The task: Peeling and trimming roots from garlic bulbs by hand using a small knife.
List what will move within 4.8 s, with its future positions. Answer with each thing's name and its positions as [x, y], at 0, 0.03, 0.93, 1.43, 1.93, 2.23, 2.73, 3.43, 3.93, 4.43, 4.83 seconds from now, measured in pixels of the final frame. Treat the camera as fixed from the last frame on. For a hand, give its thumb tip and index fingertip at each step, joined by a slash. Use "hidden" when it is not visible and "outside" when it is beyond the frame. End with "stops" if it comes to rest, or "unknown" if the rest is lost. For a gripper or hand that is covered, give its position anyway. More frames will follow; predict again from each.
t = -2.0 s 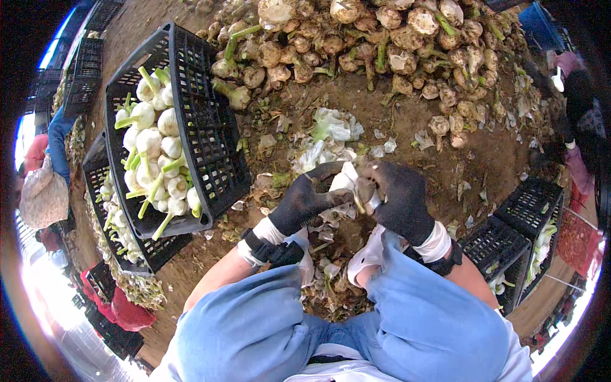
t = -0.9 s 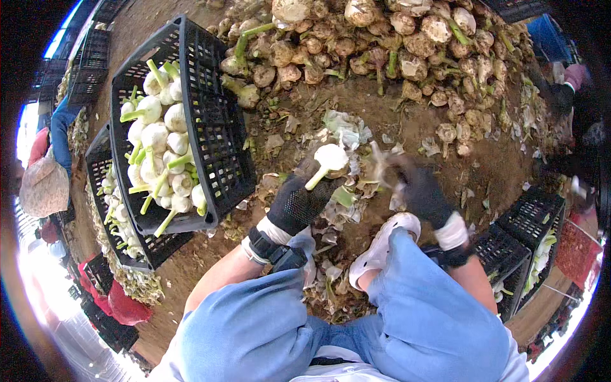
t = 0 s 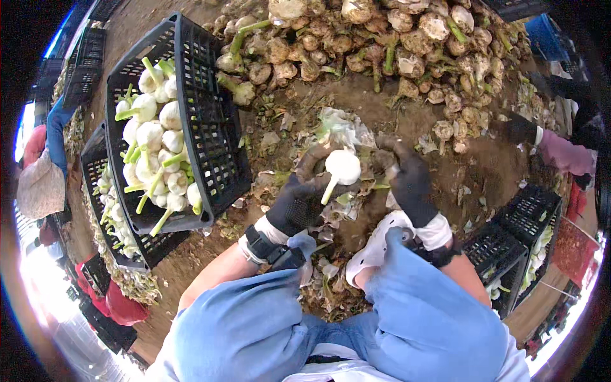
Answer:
garlic bulb with thin stem: [343, 167] [343, 168] [345, 168] [336, 172] [332, 170] [331, 172] [336, 168] [342, 184] [342, 184] [173, 151] hidden
small knife: [391, 171] [392, 172] [377, 189] [368, 189] [383, 178] [373, 175] [367, 186] [370, 203] [371, 195] [383, 174] [391, 159]
left hand: [332, 183]/[336, 152] [340, 188]/[338, 152] [354, 193]/[345, 141] [346, 193]/[341, 147] [347, 190]/[342, 149] [344, 190]/[337, 151] [346, 188]/[342, 148] [351, 200]/[353, 162] [356, 206]/[353, 155] [185, 146]/[185, 111] [113, 168]/[143, 106]
right hand: [379, 160]/[381, 143] [376, 158]/[377, 144] [364, 174]/[366, 155] [351, 175]/[360, 167] [366, 165]/[371, 147] [371, 157]/[367, 146] [360, 164]/[363, 157] [364, 189]/[365, 171] [360, 182]/[363, 168] [392, 183]/[390, 160] [412, 124]/[427, 105]

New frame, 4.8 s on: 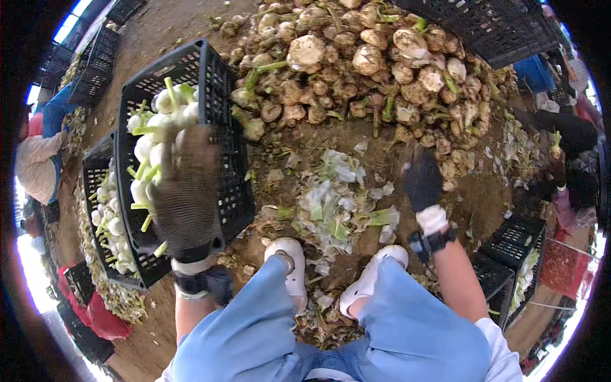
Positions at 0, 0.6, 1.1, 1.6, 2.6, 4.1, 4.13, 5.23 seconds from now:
large garlic bulb with green stem: hidden [389, 153] [357, 198] [349, 203] [337, 212] [331, 203] [331, 203] [167, 115]
small knife: [387, 198] [396, 180] [380, 201] [384, 213] [379, 213] [351, 226] [352, 226] hidden
left hand: [136, 183]/[171, 128] [364, 188]/[361, 164] [362, 218]/[356, 173] [356, 209]/[343, 167] [350, 234]/[340, 190] [332, 204]/[334, 186] [333, 205]/[334, 186] [191, 147]/[221, 116]
right hand: [405, 166]/[419, 149] [386, 167]/[402, 146] [365, 193]/[366, 188] [370, 208]/[367, 199] [381, 210]/[377, 190] [354, 225]/[351, 202] [354, 223]/[352, 200] [382, 171]/[379, 151]

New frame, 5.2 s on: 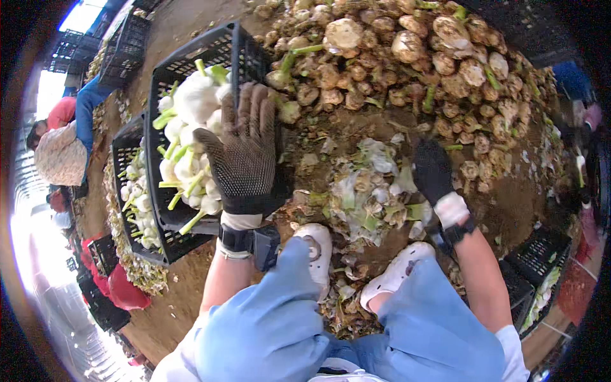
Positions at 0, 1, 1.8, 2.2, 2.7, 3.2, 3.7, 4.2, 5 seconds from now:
large garlic bulb with green stem: [197, 96] [219, 96] stops
garlic bulb with pointed green stem: hidden [384, 177] [385, 191] [385, 187] [382, 185] [373, 185] [378, 196] [374, 187] [375, 195]
small knife: hidden [416, 197] [415, 200] [412, 196] [410, 202] [404, 209] [410, 212] [398, 210] [400, 206]
left hand: [221, 129]/[253, 98] [387, 196]/[380, 157] [384, 210]/[382, 157] [383, 206]/[382, 157] [383, 192]/[379, 157] [384, 200]/[379, 170] [383, 218]/[382, 177] [378, 198]/[377, 169] [361, 203]/[370, 184]
right hand: [418, 164]/[416, 143] [403, 185]/[396, 179] [401, 193]/[396, 187] [402, 188]/[397, 183] [399, 187]/[394, 182] [402, 195]/[403, 176] [409, 204]/[404, 185] [397, 196]/[401, 183] [387, 214]/[387, 202]

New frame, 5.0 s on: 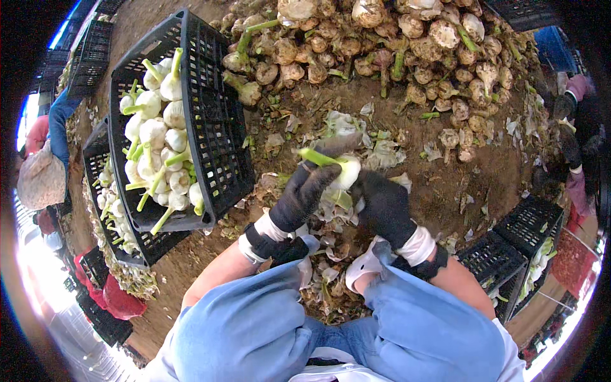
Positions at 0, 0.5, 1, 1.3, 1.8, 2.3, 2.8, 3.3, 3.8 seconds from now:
garlic bulb with pointed green stem: [345, 171] [337, 161] [342, 171] [335, 173] [332, 174] [331, 183] [303, 167] [128, 146] [128, 146]
small knife: [373, 181] [374, 178] [368, 184] [381, 180] [358, 199] [362, 194] [363, 188] [380, 179] [399, 169]
left hand: [330, 182]/[337, 160] [348, 177]/[334, 143] [343, 184]/[334, 170] [322, 175]/[326, 160] [347, 187]/[339, 129] [334, 174]/[325, 122] [317, 160]/[310, 127] [266, 184]/[273, 124] [357, 182]/[345, 146]
right hand: [360, 191]/[359, 177] [358, 168]/[361, 151] [365, 172]/[366, 162] [361, 173]/[359, 158] [360, 182]/[355, 168] [355, 178]/[359, 160] [369, 183]/[364, 160] [413, 153]/[411, 135] [388, 164]/[382, 150]

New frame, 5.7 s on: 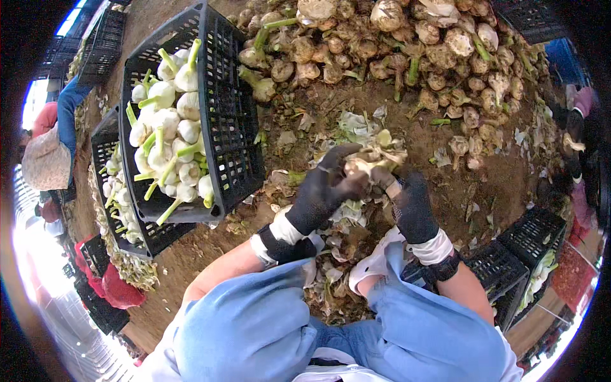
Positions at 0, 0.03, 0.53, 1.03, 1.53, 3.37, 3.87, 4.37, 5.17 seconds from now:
small garlic bulb with stem: [358, 166] [357, 167] [349, 174] [357, 182] [354, 174] [172, 156] hidden hidden hidden
garlic bulb with long green stem: hidden hidden hidden hidden hidden hidden [354, 137] [352, 160] [342, 154]
small knife: [392, 189] [391, 189] [384, 194] [389, 190] [382, 194] hidden [410, 153] [391, 172] [384, 177]
left hand: [363, 184]/[361, 152] [361, 181]/[359, 151] [366, 195]/[348, 146] [359, 200]/[359, 163] [357, 183]/[359, 160] [151, 163]/[171, 132] [351, 159]/[324, 99] [367, 187]/[334, 115] [352, 176]/[345, 132]
right hand: [382, 179]/[378, 166] [381, 178]/[379, 166] [381, 188]/[382, 166] [393, 189]/[390, 175] [377, 176]/[378, 166] [421, 83]/[421, 75] [406, 130]/[400, 116] [370, 160]/[371, 146] [372, 166]/[375, 153]

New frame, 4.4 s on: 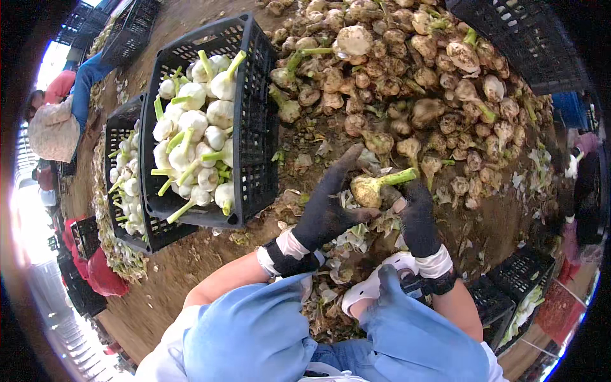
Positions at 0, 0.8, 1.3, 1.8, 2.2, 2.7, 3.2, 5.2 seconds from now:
garlic bulb with long green stem: [367, 190] [361, 185] [370, 202] [351, 200] [359, 222] [358, 196] [353, 190] [200, 99]
small knife: [399, 204] [392, 208] [402, 193] [410, 201] [377, 230] [388, 207] [378, 214] hidden
left hand: [378, 215]/[358, 147] [368, 204]/[362, 164] [369, 224]/[367, 180] [362, 219]/[358, 183] [360, 237]/[372, 180] [345, 203]/[344, 180] [354, 198]/[351, 171] [320, 147]/[321, 115]
right hand: [383, 192]/[384, 179] [383, 198]/[386, 186] [400, 190]/[402, 171] [410, 197]/[411, 184] [380, 223]/[376, 208] [381, 209]/[386, 189] [372, 205]/[376, 188] [418, 204]/[424, 186]

